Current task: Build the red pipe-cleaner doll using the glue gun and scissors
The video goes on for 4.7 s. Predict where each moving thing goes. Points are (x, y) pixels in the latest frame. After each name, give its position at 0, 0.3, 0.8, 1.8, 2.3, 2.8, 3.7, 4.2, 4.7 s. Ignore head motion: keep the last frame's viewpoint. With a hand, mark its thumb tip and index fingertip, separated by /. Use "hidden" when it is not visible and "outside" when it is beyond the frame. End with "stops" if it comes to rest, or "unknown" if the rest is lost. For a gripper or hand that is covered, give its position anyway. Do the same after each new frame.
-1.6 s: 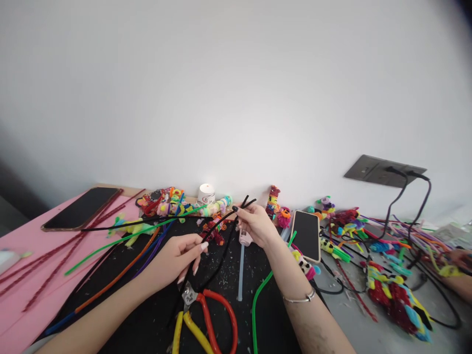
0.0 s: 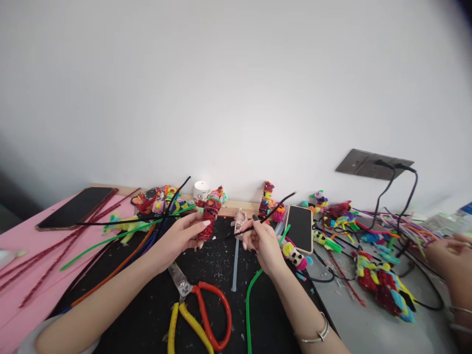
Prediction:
red pipe-cleaner doll: (210, 213) (194, 205) (197, 206) (197, 212) stops
pink glue gun: (241, 224) (241, 224) (243, 227) (241, 232) (236, 236) stops
black pipe cleaner: (262, 220) (236, 240) (214, 273) stops
left hand: (211, 222)/(211, 222) (206, 221)/(202, 212) (209, 229)/(205, 215) (211, 238)/(200, 225) (214, 242)/(203, 227) stops
right hand: (252, 217)/(242, 232) (230, 236)/(230, 264) (256, 239)/(252, 221) (239, 242)/(235, 230) (233, 248)/(229, 241) (234, 248)/(231, 243) (234, 245)/(228, 235) (234, 249)/(235, 251) (235, 248)/(236, 251)

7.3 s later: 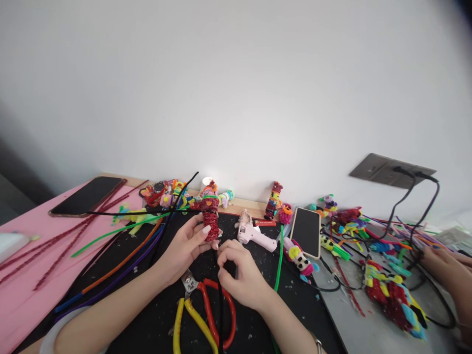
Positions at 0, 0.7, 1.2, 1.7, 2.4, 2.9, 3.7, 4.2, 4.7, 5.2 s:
red pipe-cleaner doll: (209, 210) (203, 207) (202, 207) (217, 217) (224, 223) (226, 224) (227, 226) (227, 227) (225, 227) (222, 226)
black pipe cleaner: (221, 290) (262, 272) (260, 274) (269, 287) (273, 289) (273, 290) (275, 297) (275, 298) (277, 297) (281, 292)
left hand: (211, 226)/(212, 219) (208, 223)/(209, 217) (208, 222)/(207, 213) (220, 235)/(217, 224) (224, 243)/(223, 232) (223, 244)/(222, 232) (226, 246)/(223, 229) (223, 241)/(223, 231) (222, 239)/(223, 234) (217, 238)/(221, 228)
right hand: (224, 270)/(222, 273) (233, 251)/(232, 265) (250, 238)/(242, 226) (245, 242)/(238, 240) (238, 243)/(235, 244) (237, 244)/(235, 246) (236, 245)/(236, 248) (237, 244)/(236, 247) (237, 244)/(237, 246) (241, 241)/(238, 252)

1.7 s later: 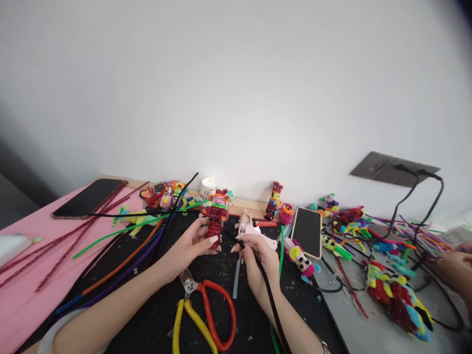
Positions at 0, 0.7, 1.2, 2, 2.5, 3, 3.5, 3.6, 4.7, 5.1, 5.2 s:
red pipe-cleaner doll: (216, 217) (224, 224) (225, 224) (226, 227) (226, 227) (225, 228) (221, 226) (221, 226) (224, 231) stops
black pipe cleaner: (268, 288) (272, 290) (272, 291) (274, 298) (274, 299) (277, 298) (280, 292) (280, 292) (273, 290) (277, 274) (274, 277)
left hand: (219, 236)/(217, 224) (223, 244)/(222, 232) (223, 245)/(221, 232) (226, 247)/(223, 229) (222, 242)/(223, 231) (221, 240)/(222, 234) (217, 239)/(221, 229) (217, 239)/(221, 228) (217, 242)/(222, 235) (217, 241)/(222, 237) (217, 241)/(222, 239)
right hand: (244, 242)/(237, 240) (238, 244)/(235, 244) (237, 244)/(235, 246) (236, 245)/(235, 248) (237, 245)/(236, 248) (237, 244)/(237, 246) (241, 242)/(238, 252) (241, 241)/(238, 252) (236, 246)/(237, 247) stops

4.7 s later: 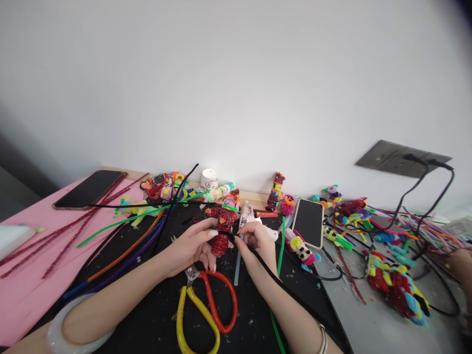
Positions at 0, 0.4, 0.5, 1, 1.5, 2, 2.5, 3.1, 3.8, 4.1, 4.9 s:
red pipe-cleaner doll: (225, 221) (225, 221) (224, 221) (223, 223) (218, 215) (215, 206) (232, 221) (206, 199) stops
black pipe cleaner: (274, 278) (278, 263) (275, 266) (266, 262) (260, 226) (238, 223) (226, 230) (223, 198) stops
smartphone in a light case: (308, 222) (308, 222) (308, 222) (308, 222) (308, 222) (308, 222) (308, 222) (308, 222) (308, 222) (309, 214) (304, 212)
left hand: (219, 232)/(223, 226) (218, 231)/(223, 228) (219, 231)/(224, 229) (217, 228)/(229, 233) (213, 220)/(223, 223) (213, 218)/(218, 211) (226, 237)/(231, 225) (206, 211)/(208, 206) (207, 212)/(210, 208) stops
right hand: (237, 237)/(239, 237) (236, 236)/(237, 236) (235, 237)/(236, 238) (234, 238)/(233, 240) (257, 219)/(256, 226) (253, 225)/(255, 211) (243, 232)/(236, 236) (270, 203)/(267, 205) (289, 205)/(288, 198) (297, 217)/(317, 212) (304, 220)/(316, 211)

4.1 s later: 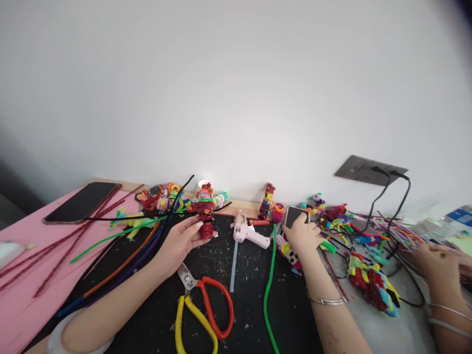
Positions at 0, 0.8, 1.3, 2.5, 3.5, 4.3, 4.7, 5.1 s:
red pipe-cleaner doll: (205, 211) (205, 211) (206, 212) (208, 215) (207, 215) (209, 216) (213, 219) (214, 220)
smartphone in a light case: (296, 220) (292, 219) (296, 230) stops
left hand: (204, 223)/(207, 218) (205, 222)/(208, 218) (206, 223)/(208, 217) (208, 224)/(209, 220) (207, 224)/(208, 220) (209, 225)/(210, 220) (211, 229)/(212, 223) (212, 229)/(215, 223)
right hand: (286, 224)/(304, 218) (293, 226)/(303, 218) (279, 237)/(276, 242) (300, 239)/(304, 220) (313, 246)/(310, 226) (260, 234)/(252, 228) (246, 240)/(238, 234) (249, 237)/(242, 232)

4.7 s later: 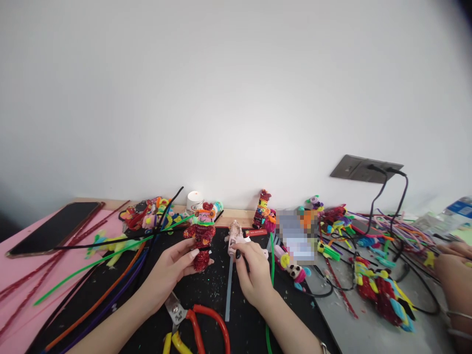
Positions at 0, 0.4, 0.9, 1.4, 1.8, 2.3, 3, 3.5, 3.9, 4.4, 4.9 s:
right hand: (240, 257)/(231, 251) (244, 254)/(235, 247) (296, 256)/(300, 237) (295, 257)/(301, 238) (297, 256)/(304, 237) (296, 249)/(303, 230) (299, 248)/(305, 230) (301, 240)/(307, 223) (298, 239)/(302, 220) (297, 235)/(300, 216) (293, 232)/(296, 213)

